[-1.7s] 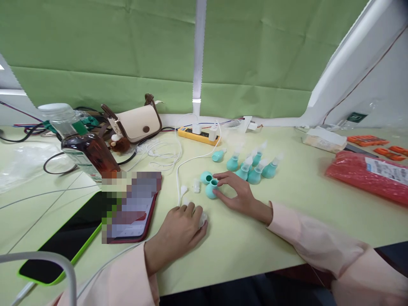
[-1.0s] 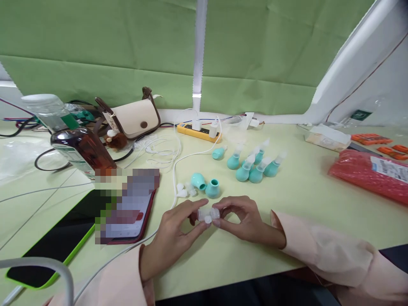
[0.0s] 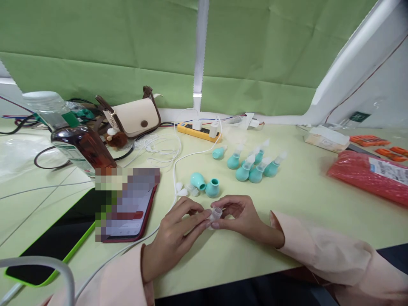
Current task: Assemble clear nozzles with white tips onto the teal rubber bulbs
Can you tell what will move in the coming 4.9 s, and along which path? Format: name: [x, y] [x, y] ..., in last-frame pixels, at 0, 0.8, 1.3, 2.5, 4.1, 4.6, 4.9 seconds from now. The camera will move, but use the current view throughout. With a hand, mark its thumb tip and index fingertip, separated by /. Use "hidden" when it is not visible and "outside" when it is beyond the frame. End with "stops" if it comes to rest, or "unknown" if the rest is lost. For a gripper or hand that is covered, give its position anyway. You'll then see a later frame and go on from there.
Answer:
clear plastic nozzle: [215, 216] [214, 220] [214, 218] [216, 224] [216, 224] [214, 211] [206, 205]
left hand: [205, 222]/[217, 216] [205, 226]/[211, 229] [205, 225]/[212, 229] [214, 229]/[213, 229] [204, 228]/[208, 234] [191, 211]/[194, 216] unknown
right hand: [213, 230]/[211, 210] [212, 230]/[211, 219] [212, 228]/[213, 215] [214, 231]/[219, 224] [213, 233]/[220, 224] [214, 218]/[214, 209] [211, 209]/[202, 204]

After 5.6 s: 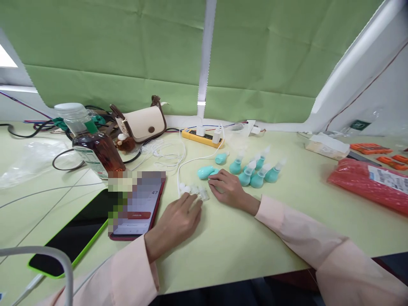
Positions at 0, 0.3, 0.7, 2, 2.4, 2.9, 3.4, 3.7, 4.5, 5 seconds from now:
teal rubber bulb: [221, 159] [221, 159] hidden [225, 221] [229, 226] [230, 219] [229, 218] [225, 217] [224, 213] [212, 195]
clear plastic nozzle: hidden hidden hidden [214, 221] [217, 227] [220, 218] [219, 215] [210, 211] [196, 213] [206, 223]
white cone tip: hidden hidden hidden [204, 221] [209, 224] [191, 195] [187, 195] stops
left hand: [201, 213]/[204, 206] [214, 234]/[220, 210] [201, 217]/[200, 216] [215, 227]/[200, 235] [211, 223]/[202, 243] [188, 202]/[192, 190] [182, 226]/[184, 233] [193, 207]/[199, 205] [199, 197]/[194, 219] [207, 207]/[203, 229]
right hand: [212, 185]/[209, 186] [225, 169]/[217, 166] [225, 163]/[216, 159] [222, 226]/[214, 223] [218, 230]/[218, 229] [218, 221]/[219, 220] [219, 220]/[218, 216] [215, 220]/[212, 214] [213, 224]/[209, 207] [212, 235]/[209, 211]

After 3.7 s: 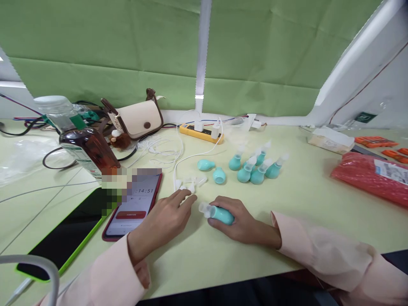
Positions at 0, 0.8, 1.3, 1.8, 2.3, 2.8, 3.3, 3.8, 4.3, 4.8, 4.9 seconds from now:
teal rubber bulb: [223, 216] [222, 212] [210, 193] stops
clear plastic nozzle: [207, 210] [192, 213] [203, 223] [209, 213] [211, 216] [210, 219] [208, 221] [209, 215] [209, 212] [179, 289] [179, 289]
left hand: [189, 206]/[196, 204] [195, 196]/[189, 219] [204, 205]/[200, 229] [209, 219]/[206, 218] [203, 217]/[208, 222] [200, 222]/[207, 223] [200, 223]/[204, 230] [202, 221]/[209, 221] [201, 216]/[201, 218] [197, 208]/[199, 211] [196, 208]/[199, 211]
right hand: [212, 219]/[209, 213] [210, 224]/[206, 206] [209, 236]/[206, 210] [210, 227]/[219, 219] [212, 230]/[206, 205] [213, 231]/[206, 208] [211, 233]/[204, 210] [211, 229]/[206, 205] [214, 215]/[213, 206] [208, 273]/[196, 259] [206, 298]/[189, 285]

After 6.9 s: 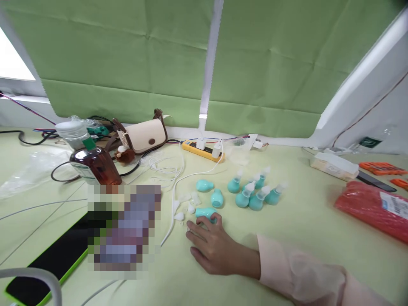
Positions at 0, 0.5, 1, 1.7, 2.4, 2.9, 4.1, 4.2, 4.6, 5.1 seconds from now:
teal rubber bulb: [243, 199] [243, 199] [243, 199] [243, 199] [207, 262] [196, 241] [229, 275] [230, 273] [230, 271] [227, 269]
clear plastic nozzle: [248, 190] [248, 190] [248, 190] [235, 217] [217, 253] [208, 231] [215, 242] [215, 241] [215, 236] [216, 233]
white cone tip: [251, 186] [251, 186] [251, 186] [241, 210] [226, 248] [223, 208] [223, 215] stops
right hand: [193, 249]/[188, 238] [193, 249]/[189, 239] [198, 245]/[192, 238] [243, 189]/[246, 176] [220, 251]/[224, 251] [220, 208]/[236, 220] [214, 245]/[212, 255] [215, 244]/[214, 254] [214, 239]/[218, 248] [214, 235]/[217, 245]

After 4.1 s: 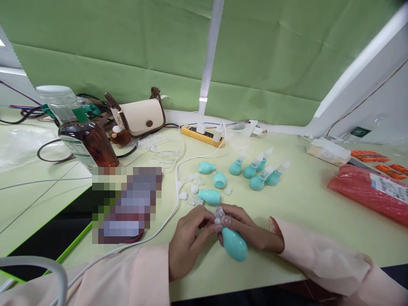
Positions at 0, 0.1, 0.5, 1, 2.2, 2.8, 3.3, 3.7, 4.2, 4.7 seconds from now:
teal rubber bulb: [234, 244] [235, 243] [234, 241] [231, 240] [228, 233] [227, 242] [235, 207] [231, 178] [215, 171] [205, 176]
clear plastic nozzle: [220, 216] [220, 215] [220, 212] [219, 209] [216, 208] [216, 237] [210, 217] [202, 196] hidden hidden
left hand: [218, 223]/[216, 231] [217, 223]/[218, 229] [215, 218]/[217, 221] [212, 219]/[216, 215] [199, 189]/[203, 185] [222, 220]/[208, 245] [216, 212]/[210, 222] [199, 206]/[208, 202] [200, 206]/[207, 199] [223, 243]/[232, 223]
right hand: [221, 217]/[218, 227] [221, 216]/[219, 226] [220, 212]/[223, 221] [219, 209]/[221, 219] [217, 210]/[217, 221] [214, 260]/[226, 252] [226, 211]/[226, 205] [222, 182]/[222, 172] [212, 175]/[207, 161] [214, 179]/[207, 165]

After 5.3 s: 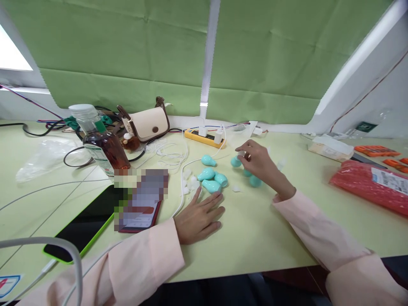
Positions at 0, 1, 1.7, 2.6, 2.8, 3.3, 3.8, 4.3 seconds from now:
teal rubber bulb: [236, 162] [205, 223] [216, 217] [225, 222] [224, 222] [229, 221] [225, 208] [225, 217]
clear plastic nozzle: hidden [216, 216] [222, 203] [220, 205] [218, 204] [217, 202] [210, 204] [210, 218]
left hand: [220, 223]/[228, 211] [218, 221]/[216, 225] [219, 218]/[211, 211] [214, 211]/[217, 218] [214, 210]/[216, 212] [209, 207]/[210, 212] [202, 197]/[206, 195] [210, 202]/[206, 228]
right hand: [241, 155]/[236, 151] [222, 187]/[236, 201] [221, 206]/[212, 206] [226, 206]/[224, 210] [224, 203]/[222, 210] [223, 194]/[225, 205] [215, 214]/[215, 202] [214, 230]/[221, 215]

